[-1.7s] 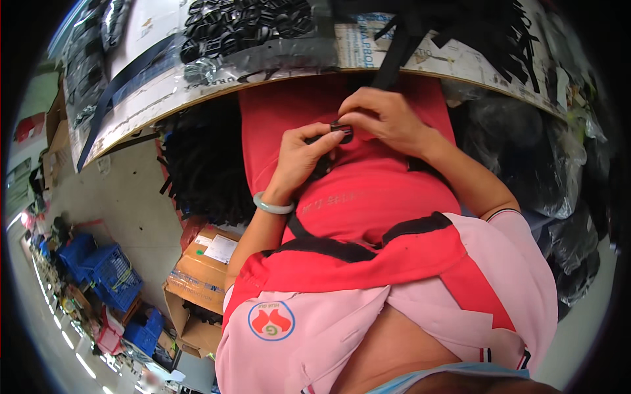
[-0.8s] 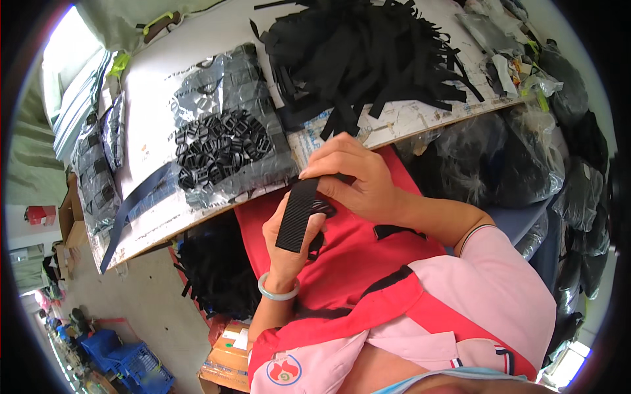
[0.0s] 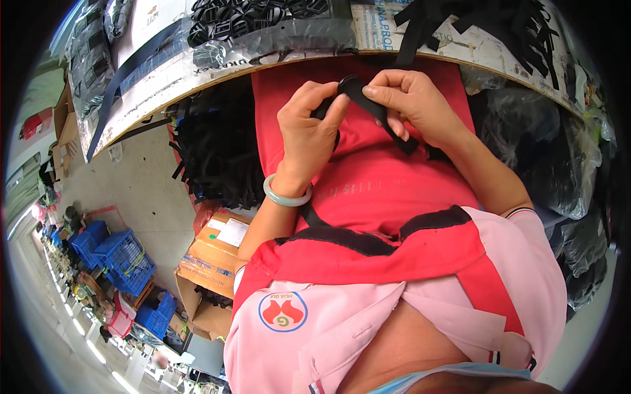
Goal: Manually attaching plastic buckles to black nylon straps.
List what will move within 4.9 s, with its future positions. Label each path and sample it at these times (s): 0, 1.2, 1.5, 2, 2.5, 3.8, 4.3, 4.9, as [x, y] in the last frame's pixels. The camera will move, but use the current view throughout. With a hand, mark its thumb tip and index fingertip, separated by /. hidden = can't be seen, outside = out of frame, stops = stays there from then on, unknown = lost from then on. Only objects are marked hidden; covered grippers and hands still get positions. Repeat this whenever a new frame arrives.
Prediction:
handful of black plastic buckles: [321, 110] [336, 128] [336, 133] [326, 149] [318, 163] [331, 143] [320, 116] [316, 112]
black nylon strap: [380, 111] [360, 101] [355, 102] [288, 153] hidden hidden hidden hidden
black plastic buckle: hidden hidden hidden hidden [305, 127] [342, 113] [348, 101] [342, 85]
black nylon strap: hidden hidden hidden hidden hidden [406, 47] [399, 123] [389, 116]
left hand: [344, 99]/[340, 89] [341, 84]/[345, 82] [343, 96]/[343, 86] [217, 179]/[203, 160] [339, 132]/[307, 83] [336, 113]/[345, 122] [349, 109]/[349, 110] [345, 102]/[344, 96]
right hand: [369, 88]/[369, 102] [374, 95]/[376, 97] [364, 82]/[364, 83] [343, 75]/[342, 82] [324, 122]/[324, 124] [408, 21]/[395, 9] [373, 93]/[359, 74] [367, 91]/[369, 98]

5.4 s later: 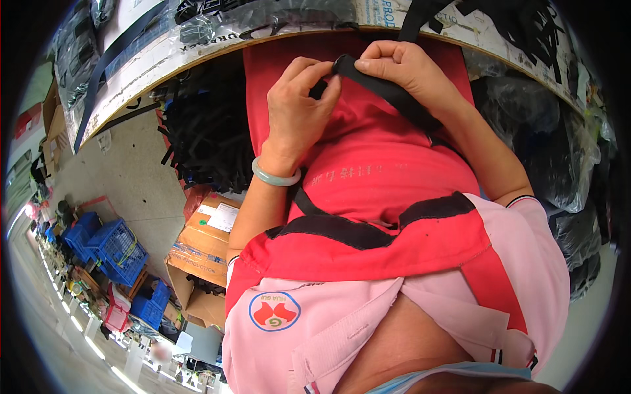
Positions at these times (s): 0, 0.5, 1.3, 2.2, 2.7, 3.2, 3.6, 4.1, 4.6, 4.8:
handful of black plastic buckles: [317, 90] [309, 88] [329, 97] [235, 146] [258, 138] [197, 172] [272, 122] [308, 110] [305, 103] [313, 95]
black plastic buckle: [341, 64] [341, 57] [339, 59] [261, 113] [292, 111] hidden hidden hidden hidden hidden
black nylon strap: [391, 94] [388, 93] [360, 75] [274, 123] [298, 127] hidden hidden hidden hidden hidden
black plastic buckle: hidden hidden hidden hidden hidden hidden [307, 91] [319, 76] [316, 63] [318, 52]
black nylon strap: hidden hidden hidden hidden hidden hidden hidden outside outside [359, 86]
left hand: [335, 76]/[332, 67] [339, 78]/[333, 68] [334, 66]/[337, 58] [256, 123]/[255, 113] [285, 119]/[281, 109] [211, 163]/[191, 146] [294, 113]/[291, 90] [312, 83]/[324, 82] [304, 68]/[316, 75] [313, 65]/[325, 57]
right hand: [361, 65]/[363, 72] [356, 56]/[350, 59] [365, 67]/[364, 60] [287, 125]/[303, 130] [297, 101]/[299, 107] [287, 109]/[285, 108] [313, 84]/[315, 88] [373, 44]/[375, 42] outside [340, 62]/[341, 74]

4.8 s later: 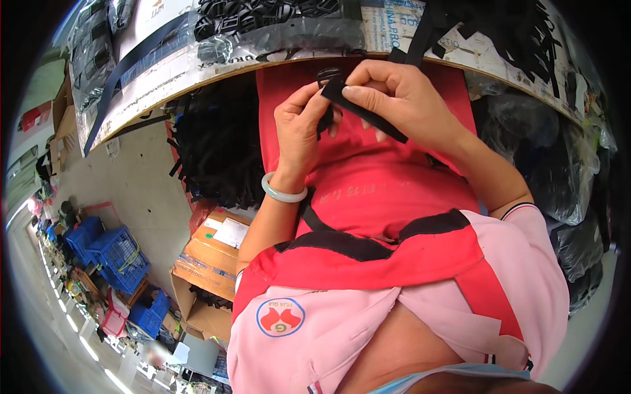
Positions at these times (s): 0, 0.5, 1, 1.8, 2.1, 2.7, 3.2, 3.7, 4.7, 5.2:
handful of black plastic buckles: [324, 119] [321, 113] [329, 118] [230, 161] [204, 174] [330, 134] [330, 128] [324, 117] [326, 118] [323, 113]
black plastic buckle: [329, 78] [335, 77] [339, 81] [262, 163] hidden hidden hidden hidden hidden hidden
black nylon strap: [368, 113] [374, 121] [354, 88] [297, 120] hidden hidden hidden hidden hidden hidden
black plastic buckle: hidden hidden hidden hidden hidden [334, 107] [333, 93] [344, 99] [342, 95] [343, 87]
black nylon strap: hidden hidden hidden hidden [384, 65] [347, 126] [347, 96] [363, 128] [359, 128] [357, 123]
left hand: [325, 90]/[336, 83] [339, 97]/[333, 82] [333, 86]/[340, 82] [249, 167]/[254, 158] [188, 162]/[198, 145] [335, 116]/[341, 118] [334, 98]/[338, 92] [341, 106]/[338, 96] [343, 108]/[340, 90] [343, 101]/[341, 82]
right hand: [351, 91]/[352, 101] [355, 72]/[347, 86] [366, 92]/[362, 79] [361, 104]/[363, 104] [389, 92]/[379, 81] [361, 123]/[354, 114] [352, 102]/[345, 99] [358, 101]/[365, 111] [350, 93]/[351, 103] [348, 86]/[344, 80]

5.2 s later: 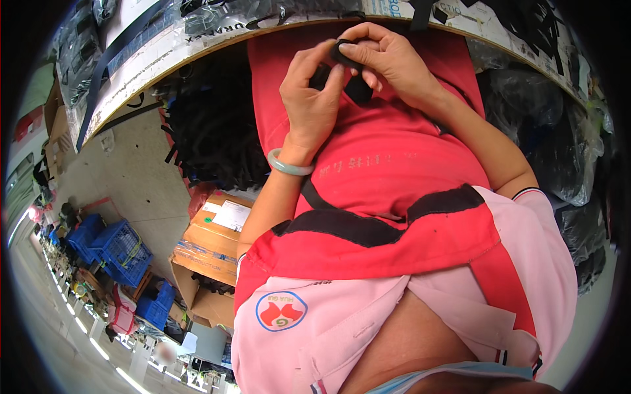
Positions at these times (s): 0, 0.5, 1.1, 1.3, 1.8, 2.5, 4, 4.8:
handful of black plastic buckles: [319, 78] [324, 79] [321, 91] [326, 89] [306, 79] [281, 101] [266, 120] [317, 105]
black plastic buckle: [340, 50] [339, 58] [335, 58] [333, 55] [338, 54] [315, 76] hidden hidden
black nylon strap: [357, 87] [357, 87] [359, 87] [350, 61] [350, 72] [322, 91] hidden hidden
black plastic buckle: hidden hidden hidden hidden hidden hidden [288, 89] [326, 75]
left hand: [341, 65]/[338, 44] [337, 68]/[334, 58] [326, 61]/[332, 52] [327, 59]/[333, 55] [332, 63]/[333, 54] [307, 80]/[307, 72] [275, 94]/[277, 77] [327, 75]/[335, 75]
right hand: [345, 49]/[340, 44] [347, 52]/[339, 39] [348, 59]/[340, 55] [357, 55]/[348, 47] [349, 60]/[354, 50] [331, 74]/[340, 84] [285, 100]/[287, 102] [420, 49]/[421, 40]

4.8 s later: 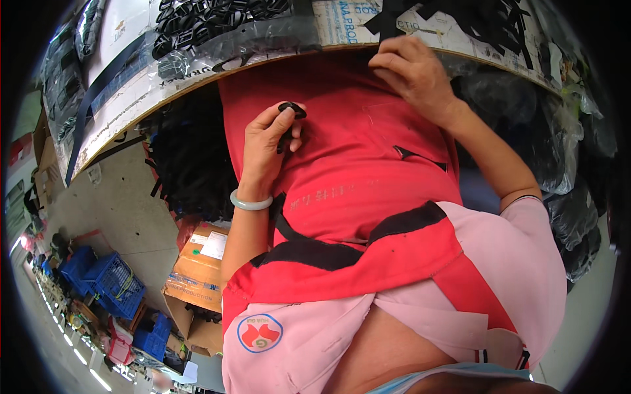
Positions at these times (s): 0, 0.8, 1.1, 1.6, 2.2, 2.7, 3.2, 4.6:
handful of black plastic buckles: [285, 140] [282, 118] [283, 117] [295, 128] [278, 114] [254, 139] [227, 178] [293, 151]
black plastic buckle: [292, 110] [301, 89] [302, 85] [301, 86] [307, 87] [288, 117] [256, 158] hidden
black nylon strap: [388, 30] [342, 111] [345, 105] [329, 121] [317, 101] [295, 131] [259, 157] hidden
left hand: [292, 110]/[300, 109] [302, 101]/[305, 93] [303, 101]/[300, 93] [294, 91]/[310, 92] [304, 95]/[303, 88] [282, 127]/[283, 115] [253, 164]/[252, 154] [303, 113]/[322, 131]
right hand: [381, 73]/[380, 64] [332, 98]/[335, 108] [331, 86]/[331, 99] [313, 90]/[308, 82] [324, 104]/[339, 110] [297, 86]/[303, 92] [261, 141]/[269, 143] [327, 121]/[324, 114]

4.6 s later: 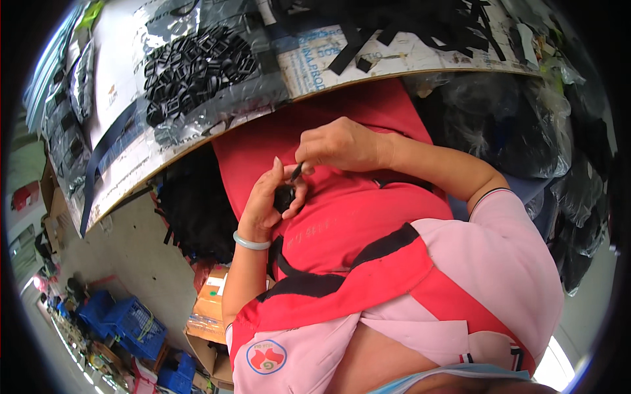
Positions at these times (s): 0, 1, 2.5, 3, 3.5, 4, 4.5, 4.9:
handful of black plastic buckles: [283, 198] [292, 168] [277, 152] [230, 196] [202, 227] [279, 164] [277, 163] [284, 163]
black plastic buckle: [297, 171] [304, 134] [300, 126] [301, 170] hidden hidden hidden hidden
black nylon strap: [351, 49] [353, 65] [312, 143] [303, 160] hidden hidden hidden hidden
black plastic buckle: hidden hidden hidden hidden hidden [283, 140] [269, 145] [279, 139]
black nylon strap: hidden hidden hidden hidden [384, 47] [329, 74] [309, 178] [351, 135]
black nylon strap: hidden hidden hidden hidden hidden hidden [367, 113] [360, 93]
left hand: [285, 162]/[305, 176] [297, 139]/[307, 142] [297, 136]/[297, 129] [294, 180]/[296, 172] [192, 222]/[190, 206] [286, 146]/[287, 145] [271, 144]/[267, 143] [284, 145]/[286, 140]
right hand: [309, 166]/[305, 160] [357, 85]/[348, 74] [317, 134]/[319, 124] [309, 146]/[313, 149] [388, 64]/[385, 46] [334, 74]/[328, 69] [295, 172]/[293, 168] [369, 106]/[371, 101]

